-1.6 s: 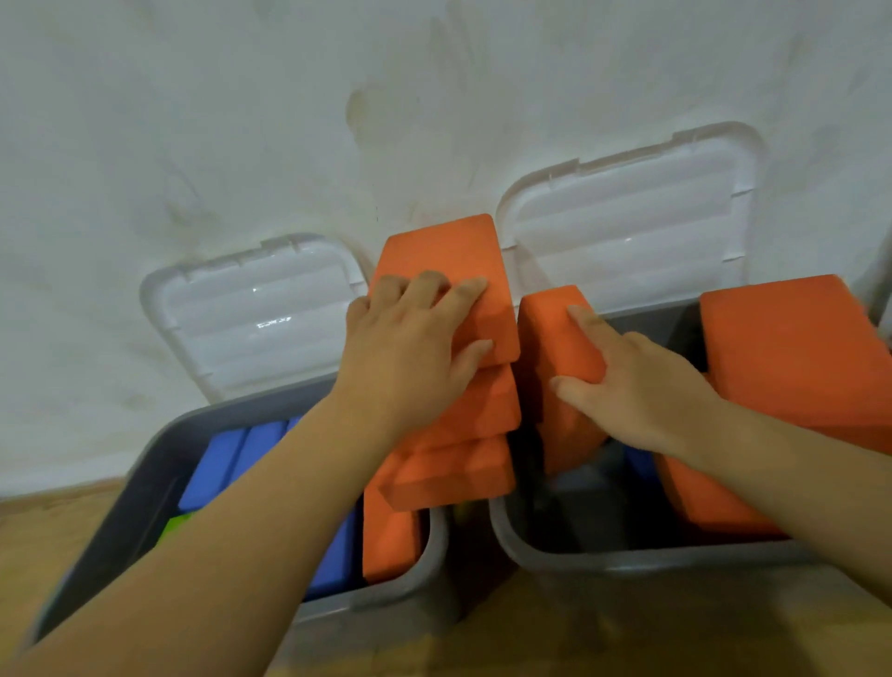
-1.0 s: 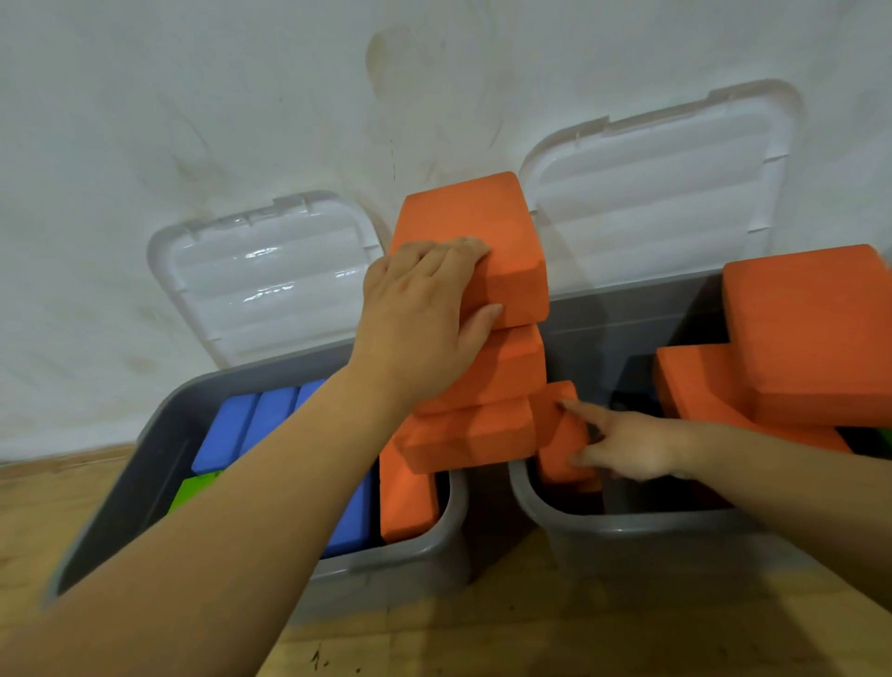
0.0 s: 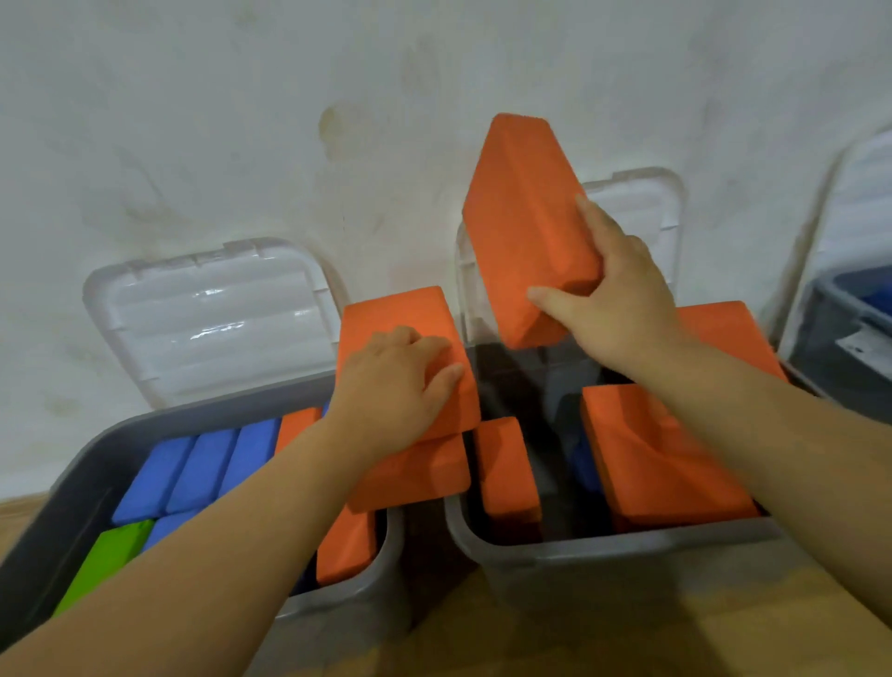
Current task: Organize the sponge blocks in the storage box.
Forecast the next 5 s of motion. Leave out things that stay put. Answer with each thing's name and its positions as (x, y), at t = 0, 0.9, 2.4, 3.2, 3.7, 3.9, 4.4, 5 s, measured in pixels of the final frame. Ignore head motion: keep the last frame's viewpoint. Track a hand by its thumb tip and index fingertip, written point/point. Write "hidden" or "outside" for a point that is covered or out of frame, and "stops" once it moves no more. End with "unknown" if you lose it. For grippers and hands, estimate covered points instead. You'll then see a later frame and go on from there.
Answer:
orange sponge block: (530, 230) (549, 482) (576, 484) stops
orange sponge block: (411, 360) (409, 365) (526, 360) (491, 345) (475, 364) (477, 368) (483, 384) (484, 403)
orange sponge block: (411, 470) (411, 470) (408, 421) stops
left hand: (456, 364)/(443, 344) (454, 366)/(443, 347) (459, 403)/(433, 371) (432, 393)/(419, 367) (428, 387)/(419, 365) stops
right hand: (529, 290)/(578, 198) (513, 434)/(514, 410) (524, 337)/(541, 294) (470, 323)/(482, 275) (447, 327)/(451, 303) (452, 330)/(450, 302) (467, 366)/(462, 342) (472, 393)/(481, 360)

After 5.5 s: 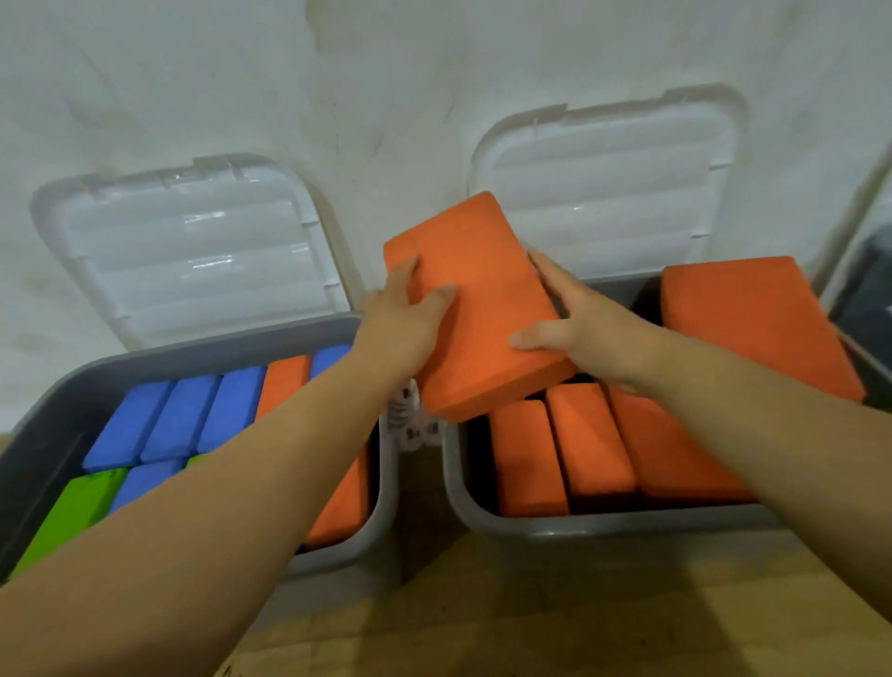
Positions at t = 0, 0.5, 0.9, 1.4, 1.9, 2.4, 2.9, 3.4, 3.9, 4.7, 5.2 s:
orange sponge block: (477, 307) (601, 327) (593, 310) (573, 308) (534, 344) (536, 350) (584, 363) (584, 363) (584, 363) (584, 363) hidden
orange sponge block: (755, 325) (755, 325) (755, 325) (755, 325) (755, 325) (755, 325) (755, 325) (735, 347) (565, 321) (539, 341) (565, 404)
orange sponge block: (676, 447) (676, 447) (676, 447) (676, 447) (676, 447) (676, 447) (676, 447) (676, 447) (676, 447) (686, 404) (633, 259)
left hand: (450, 281)/(413, 253) (532, 410)/(514, 372) (532, 411)/(513, 373) (529, 413)/(500, 359) (520, 406)/(486, 358) (509, 401)/(484, 354) (518, 403)/(478, 355) (694, 411)/(656, 354) (572, 329)/(524, 292) (574, 366)/(542, 323) (636, 269)/(595, 216)
right hand: (505, 340)/(510, 248) (609, 365)/(610, 266) (577, 304)/(611, 235) (545, 277)/(565, 226) (517, 335)/(527, 306) (513, 356)/(517, 331) (568, 325)/(573, 278) (728, 343)/(789, 291) (611, 330)/(625, 274) (682, 380)/(700, 323) (676, 243)/(680, 208)

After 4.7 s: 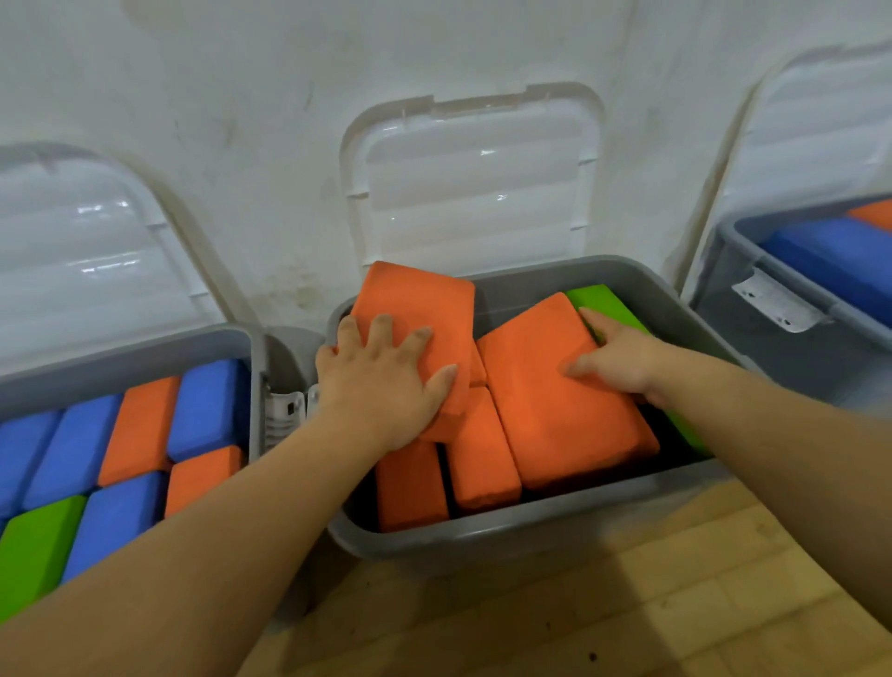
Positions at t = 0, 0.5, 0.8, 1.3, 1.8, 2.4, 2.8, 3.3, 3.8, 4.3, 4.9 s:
orange sponge block: (413, 342) (434, 409) stops
orange sponge block: (563, 391) (477, 257) (428, 290) (426, 291) (432, 286) (468, 356) stops
blue sponge block: hidden (584, 423) (571, 429) (554, 425) (575, 280) (467, 216) (442, 222) (431, 233) (437, 237) (448, 226) (452, 225)
blue sponge block: hidden hidden hidden hidden (564, 437) (564, 437) (552, 443) (545, 446) (548, 401) (644, 245) (662, 243)
left hand: (451, 365)/(423, 322) (485, 264)/(447, 210) (463, 326)/(437, 298) (459, 322)/(433, 297) (467, 318)/(437, 284) (498, 292)/(473, 222) (473, 289)/(443, 233) (467, 292)/(437, 234) (473, 291)/(441, 233) stops
right hand: (561, 368)/(576, 311) (534, 236)/(539, 201) (535, 385)/(561, 352) (557, 412)/(577, 355) (586, 244)/(598, 192) (533, 200)/(531, 190) (541, 430)/(565, 400) (542, 440)/(567, 397) (531, 401)/(552, 334) (635, 239)/(713, 144) (629, 273)/(669, 142)

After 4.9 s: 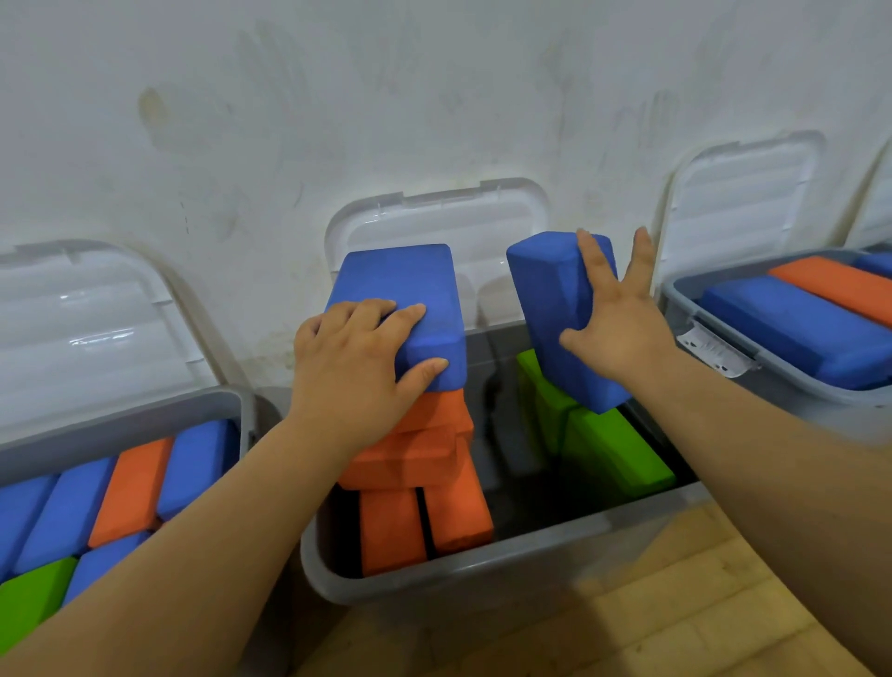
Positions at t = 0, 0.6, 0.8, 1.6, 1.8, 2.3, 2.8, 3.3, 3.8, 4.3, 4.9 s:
orange sponge block: (404, 461) (404, 461) (404, 461) (404, 461) (404, 461) (404, 461) (404, 461) (404, 461) (404, 461) (404, 461) (438, 404)
orange sponge block: (436, 412) (436, 412) (436, 412) (436, 412) (436, 412) (426, 357) (425, 355) (423, 356) (429, 354) (428, 359) (522, 327)
blue sponge block: (400, 314) (398, 315) (392, 317) (388, 324) (399, 319) (486, 265) (550, 381) (584, 464) (570, 477) (558, 460) (558, 460)
blue sponge block: (567, 318) (523, 352) (520, 441) (513, 483) stops
left hand: (433, 356)/(409, 310) (431, 356)/(406, 309) (429, 359)/(406, 309) (417, 356)/(373, 306) (419, 358)/(376, 303) (446, 412)/(417, 336) (435, 408)/(425, 356) (434, 409)/(422, 356) (437, 406)/(420, 356) (448, 442)/(366, 357) (440, 440)/(413, 398)
right hand: (568, 334)/(585, 233) (530, 295)/(543, 251) (507, 408)/(522, 355) (465, 415)/(476, 355) (444, 319)/(434, 325) (526, 259)/(559, 223) (544, 340)/(564, 299) (530, 417)/(527, 390) (515, 459)/(521, 400) (452, 361)/(469, 354) (534, 323)/(549, 269)

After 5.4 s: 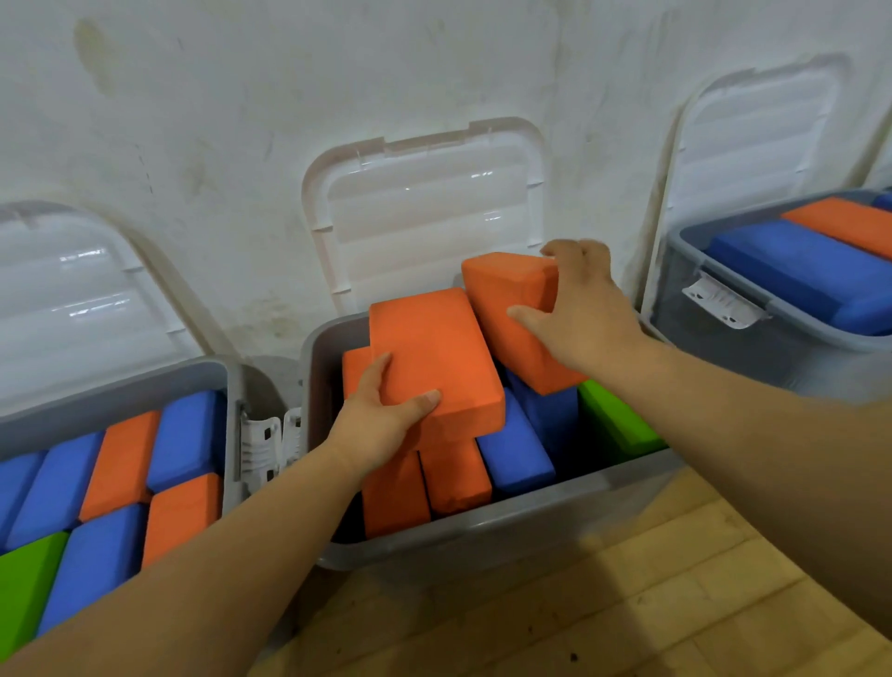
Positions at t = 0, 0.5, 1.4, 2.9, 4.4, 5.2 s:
orange sponge block: hidden hidden hidden (463, 364) (463, 360) (458, 342)
orange sponge block: (435, 363) (442, 361) (446, 356) (501, 287) (388, 323) (376, 324)
orange sponge block: (524, 320) (525, 289) (514, 319) hidden (515, 338) (515, 338)
left hand: (436, 388)/(387, 347) (435, 380)/(388, 345) (432, 375)/(392, 340) (441, 406)/(416, 389) (434, 355)/(389, 290) (400, 321)/(359, 273)
right hand: (513, 308)/(548, 250) (521, 282)/(550, 206) (492, 305)/(501, 275) (524, 348)/(526, 243) (465, 370)/(483, 364) (457, 339)/(467, 306)

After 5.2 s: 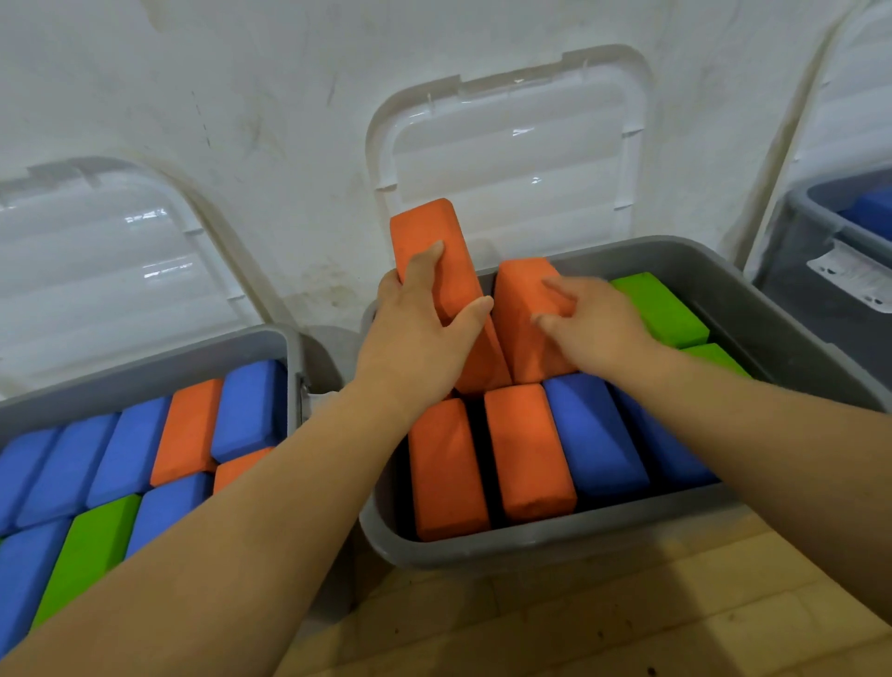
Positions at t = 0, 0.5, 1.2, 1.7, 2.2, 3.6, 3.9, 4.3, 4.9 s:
orange sponge block: (534, 318) (546, 303) (546, 335) stops
orange sponge block: (449, 296) (468, 285) (461, 307) (484, 331) (496, 341) stops
left hand: (481, 294)/(433, 236) (519, 292)/(471, 230) (496, 296)/(454, 249) (506, 371)/(471, 309) (516, 389)/(491, 347) (541, 408)/(514, 355) (592, 409)/(547, 350) outside outside
right hand: (536, 315)/(547, 277) (539, 309)/(546, 275) (558, 380)/(549, 335) (550, 391)/(543, 339) (550, 392)/(543, 340) (609, 366)/(630, 320) (666, 365)/(689, 303) outside outside

